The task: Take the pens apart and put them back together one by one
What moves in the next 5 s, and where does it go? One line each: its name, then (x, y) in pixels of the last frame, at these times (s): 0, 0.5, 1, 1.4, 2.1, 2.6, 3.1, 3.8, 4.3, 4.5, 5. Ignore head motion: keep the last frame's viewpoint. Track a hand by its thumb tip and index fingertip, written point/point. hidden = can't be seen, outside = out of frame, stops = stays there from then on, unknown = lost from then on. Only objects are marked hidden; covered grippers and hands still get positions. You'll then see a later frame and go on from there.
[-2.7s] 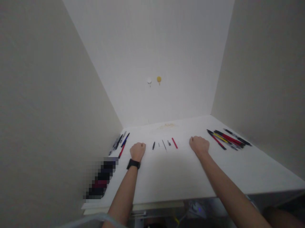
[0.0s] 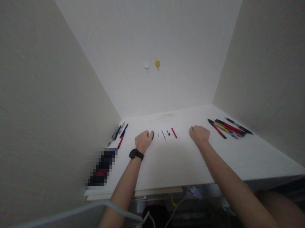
left hand: (152, 132)/(149, 137) (152, 135)/(151, 139) (152, 133)/(150, 139) (142, 133)/(140, 138) (142, 133)/(140, 138) (142, 133)/(140, 138) (162, 132)/(160, 133) (181, 128)/(178, 128) (179, 131)/(174, 131) (181, 129)/(178, 130) (150, 127)/(151, 126)
right hand: (192, 127)/(195, 131) (192, 128)/(195, 131) (192, 127)/(195, 131) (192, 128)/(195, 131) (192, 128)/(195, 131) (184, 127)/(186, 129) (184, 129)/(184, 129) (190, 123)/(189, 123) (190, 123)/(189, 123) (190, 123)/(189, 123) (187, 123)/(187, 123)

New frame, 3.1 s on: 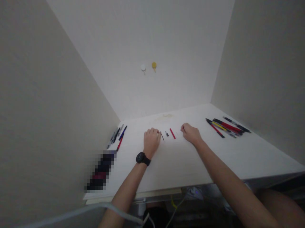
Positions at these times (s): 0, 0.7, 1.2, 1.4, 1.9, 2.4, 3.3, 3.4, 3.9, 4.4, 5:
left hand: (160, 133)/(158, 134) (179, 129)/(176, 128) (177, 131)/(172, 131) (179, 129)/(176, 130) (148, 128)/(149, 128) (149, 130)/(151, 131) (154, 131)/(156, 137) (155, 131)/(156, 137) (156, 132)/(158, 133) (158, 133)/(160, 133) (163, 135)/(162, 134)
right hand: (183, 129)/(183, 129) (188, 123)/(187, 123) (188, 123)/(187, 123) (188, 123)/(187, 123) (185, 123)/(185, 123) (172, 125)/(172, 124) (165, 132)/(164, 132) (165, 132)/(164, 132) (165, 132)/(163, 134) stops

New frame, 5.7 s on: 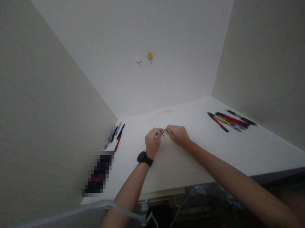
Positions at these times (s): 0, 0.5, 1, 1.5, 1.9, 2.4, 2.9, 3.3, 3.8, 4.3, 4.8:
red pen barrel: (173, 130) (173, 130) (173, 130) (173, 128) (174, 123) (174, 122) (173, 124) (167, 128) (164, 130) (164, 130) (166, 128)
left hand: (163, 131)/(164, 132) (156, 128)/(154, 126) (154, 128)/(152, 126) (154, 127)/(153, 124) (153, 128)/(152, 124) (154, 128)/(152, 126) (155, 128)/(153, 127) (153, 127)/(151, 127) (155, 128)/(153, 127) (156, 128)/(157, 129) (155, 128)/(156, 126)
right hand: (165, 128)/(168, 132) (180, 117)/(178, 124) (175, 124)/(176, 126) (174, 128)/(175, 129) (176, 123)/(175, 124) (174, 122)/(171, 122) (172, 124)/(169, 124) (167, 130)/(165, 129) (164, 133)/(162, 132) (165, 132)/(163, 131) (167, 128)/(166, 128)

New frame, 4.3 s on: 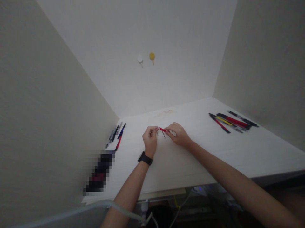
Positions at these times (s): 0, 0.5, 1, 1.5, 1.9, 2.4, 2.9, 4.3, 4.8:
red pen barrel: (164, 130) (167, 128) (169, 126) (173, 125) stops
thin ink refill: (163, 134) (163, 134) (163, 134) (163, 134) (162, 133) (162, 134) (158, 126) (146, 126) (149, 127)
left hand: (157, 128)/(158, 129) (156, 128)/(157, 126) (143, 128)/(144, 127) (148, 128)/(150, 129) (163, 136)/(161, 138) (161, 137)/(160, 138) (152, 132)/(155, 132) (146, 126)/(150, 128) (150, 126)/(148, 125)
right hand: (165, 132)/(163, 131) (168, 128)/(166, 129) (169, 126)/(169, 126) (173, 124)/(173, 124) stops

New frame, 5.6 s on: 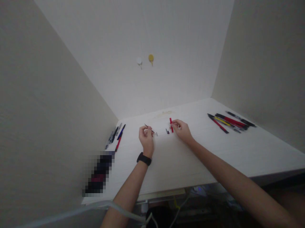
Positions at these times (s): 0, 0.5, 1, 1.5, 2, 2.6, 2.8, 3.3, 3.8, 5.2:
red pen barrel: (172, 125) (170, 125) (167, 129) (166, 130) (166, 130) (166, 130) (166, 131) (166, 131) (169, 128) (169, 128)
thin ink refill: (150, 129) (149, 127) (151, 127) (152, 128) (156, 128) (159, 129) (159, 129) (158, 128) (163, 120) (162, 120)
small pen spring: (157, 134) (157, 134) (157, 134) (157, 134) (157, 134) (157, 134) (157, 134) (157, 134) (157, 134) (151, 127)
left hand: (151, 127)/(149, 128) (148, 127)/(148, 127) (145, 126)/(144, 129) (148, 126)/(147, 129) (153, 127)/(155, 128) (156, 128)/(160, 127) (157, 128)/(160, 127) (158, 128)/(161, 126) (146, 132)/(144, 129) (150, 128)/(149, 127)
right hand: (172, 125)/(171, 125) (171, 126)/(169, 125) (167, 130)/(166, 130) (166, 131)/(165, 131) (166, 132)/(165, 131) (166, 131)/(165, 131) (166, 131)/(165, 131) (166, 132)/(164, 132) (169, 127)/(168, 129) (168, 128)/(168, 129)

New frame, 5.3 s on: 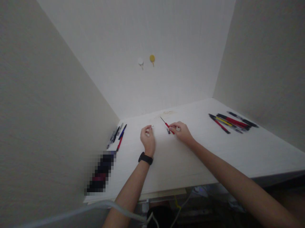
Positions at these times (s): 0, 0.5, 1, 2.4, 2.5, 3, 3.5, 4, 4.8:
thin ink refill: (163, 120) (162, 122) (162, 122) (158, 129) (159, 129) (159, 129) (160, 129) (161, 129) (160, 126)
left hand: (151, 128)/(151, 127) (151, 127)/(150, 128) (152, 128)/(152, 126) (151, 127)/(149, 127) (151, 127)/(149, 127) (153, 127)/(150, 127) (157, 128)/(152, 125) (159, 128)/(154, 125) (147, 133)/(147, 129)

